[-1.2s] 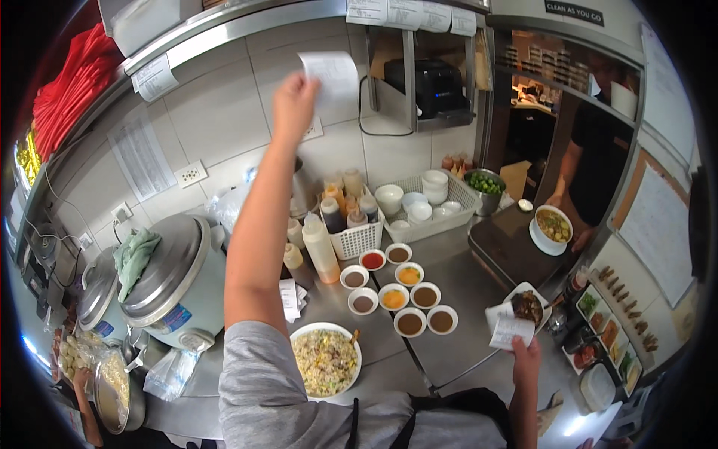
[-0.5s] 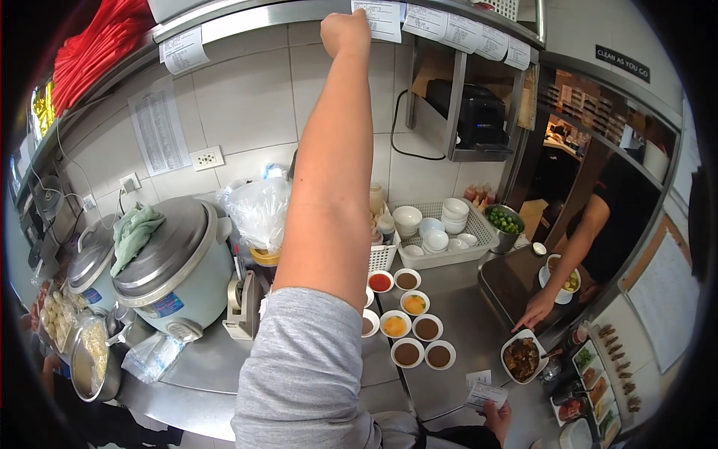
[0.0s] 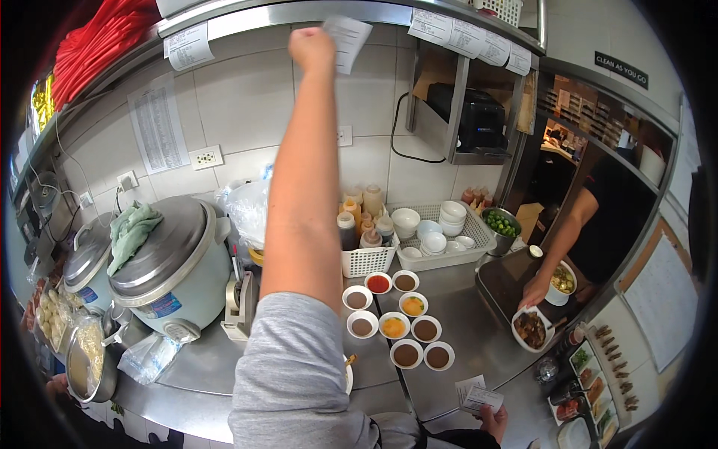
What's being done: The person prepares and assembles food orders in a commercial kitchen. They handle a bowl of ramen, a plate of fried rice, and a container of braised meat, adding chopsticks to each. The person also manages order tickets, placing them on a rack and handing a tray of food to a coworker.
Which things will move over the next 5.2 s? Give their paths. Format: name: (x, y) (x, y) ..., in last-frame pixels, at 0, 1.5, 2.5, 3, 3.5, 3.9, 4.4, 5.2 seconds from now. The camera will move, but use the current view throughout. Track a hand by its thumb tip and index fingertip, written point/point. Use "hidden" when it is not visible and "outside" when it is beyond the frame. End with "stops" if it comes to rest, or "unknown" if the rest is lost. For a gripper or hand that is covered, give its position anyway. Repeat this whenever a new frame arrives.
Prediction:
white printed order ticket: (347, 43) (384, 22) stops
white printed order ticket: (188, 46) (353, 58) (335, 18) (340, 15) (330, 16) stops
small bunch of order tickets: (481, 397) (474, 408) (467, 403) (466, 414) (464, 417) (471, 418) (478, 416) (489, 428)
left hand: (318, 33)/(316, 33) (337, 40)/(344, 48) (321, 3)/(294, 16) (337, 25)/(331, 29) (332, 33)/(333, 49) (427, 35)/(430, 34) (419, 33)/(426, 34) (543, 293)/(540, 304)
right hand: (486, 405)/(488, 399) (476, 414)/(474, 411) (468, 412)/(467, 406) (466, 421)/(465, 416) (464, 425)/(463, 419) (470, 425)/(469, 419) (479, 421)/(478, 416) (488, 435)/(489, 428)

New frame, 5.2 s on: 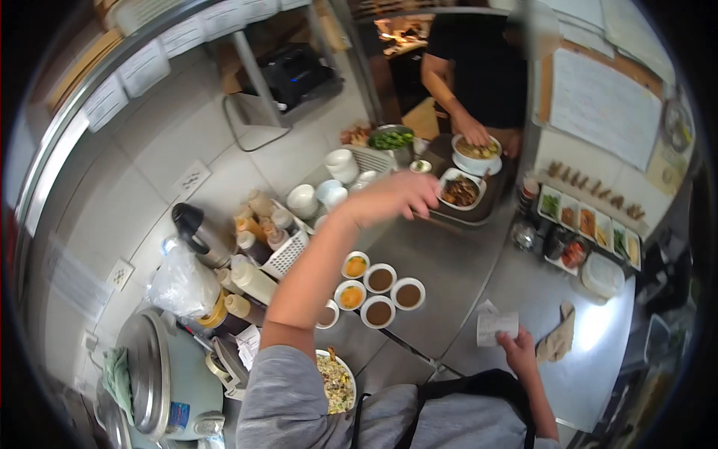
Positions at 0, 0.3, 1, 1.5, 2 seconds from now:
small bunch of order tickets: (497, 327) (524, 326) (550, 408) hidden hidden
left hand: (428, 185)/(439, 195) (504, 327)/(490, 355) (561, 368)/(566, 376) unknown
right hand: (500, 333)/(497, 326) (526, 338)/(522, 331) (549, 420)/(547, 413) unknown

